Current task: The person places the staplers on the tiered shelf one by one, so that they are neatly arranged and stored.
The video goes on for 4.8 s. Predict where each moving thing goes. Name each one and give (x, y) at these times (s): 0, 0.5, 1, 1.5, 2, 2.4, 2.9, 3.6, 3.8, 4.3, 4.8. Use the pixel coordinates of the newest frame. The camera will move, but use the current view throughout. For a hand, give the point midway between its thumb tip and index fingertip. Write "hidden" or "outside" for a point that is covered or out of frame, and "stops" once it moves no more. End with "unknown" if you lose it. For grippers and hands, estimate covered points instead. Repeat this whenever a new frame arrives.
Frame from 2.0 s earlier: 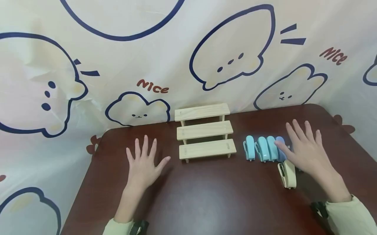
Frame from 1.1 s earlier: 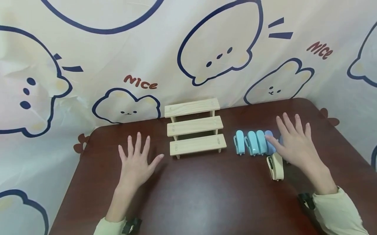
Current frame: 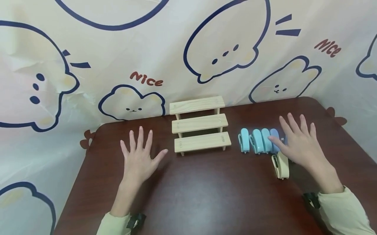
light blue stapler: (244, 140) (244, 140) (244, 140) (244, 140) (243, 141) (243, 142) (243, 145) (241, 144) (241, 144) (247, 126) (243, 112)
left hand: (154, 141) (164, 135) (173, 139) stops
right hand: (271, 127) (257, 122) (247, 114) (240, 127) (235, 136) (236, 136) (237, 139) (239, 137) (240, 137) (249, 119) (246, 105)

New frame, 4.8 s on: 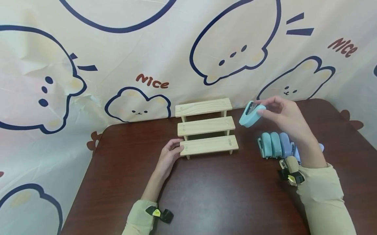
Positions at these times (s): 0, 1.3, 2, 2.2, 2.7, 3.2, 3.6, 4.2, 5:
light blue stapler: (252, 115) (236, 98) (230, 104) (229, 104) (227, 105) (224, 105) (223, 104) (222, 103) (221, 100)
right hand: (254, 107) (238, 90) (231, 95) (231, 95) (228, 94) (220, 92) stops

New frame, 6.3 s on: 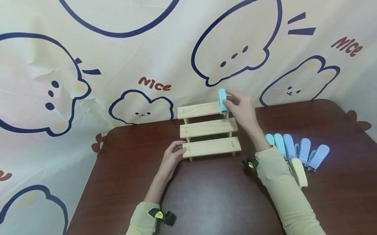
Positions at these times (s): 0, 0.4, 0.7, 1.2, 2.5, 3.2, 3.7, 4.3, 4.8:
light blue stapler: (270, 140) (270, 140) (270, 140) (270, 140) (267, 149) (262, 150) (261, 150) (262, 137) (263, 120)
right hand: (221, 95) (221, 96) (224, 95) (246, 99) (259, 138) (253, 143) (252, 141) (258, 126) (262, 109)

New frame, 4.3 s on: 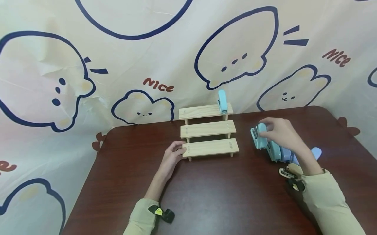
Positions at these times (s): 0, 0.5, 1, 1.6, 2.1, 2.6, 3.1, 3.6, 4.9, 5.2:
light blue stapler: (260, 136) (261, 120) (255, 110) (246, 103) (243, 99) (238, 95) (227, 96) (222, 99) (218, 101) (217, 102)
right hand: (255, 128) (259, 112) (254, 101) (247, 94) (244, 91) (239, 87) (228, 89) (222, 91) (218, 95) (217, 96)

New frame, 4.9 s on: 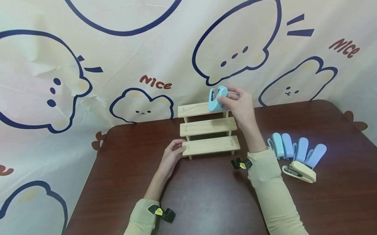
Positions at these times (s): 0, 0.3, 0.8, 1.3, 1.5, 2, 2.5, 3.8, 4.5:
light blue stapler: (217, 99) (217, 100) (215, 102) (212, 102) (207, 101) (204, 100) stops
right hand: (217, 92) (216, 93) (214, 94) (209, 95) (204, 94) (200, 92) (197, 95) (242, 105) (263, 115)

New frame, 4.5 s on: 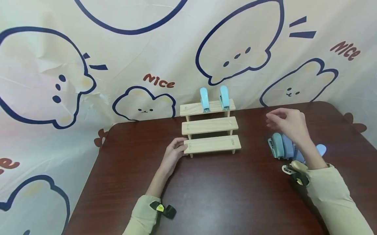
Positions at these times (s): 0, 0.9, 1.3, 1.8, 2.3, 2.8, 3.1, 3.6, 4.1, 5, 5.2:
light blue stapler: (277, 146) (277, 146) (278, 146) (271, 146) (268, 147) (266, 145) (266, 143) (261, 142) (260, 145) (261, 136) (263, 130)
right hand: (264, 115) (266, 129) (268, 133) (264, 135) (257, 142) (258, 140) (259, 139) (255, 135) (254, 141) (256, 131) (258, 123)

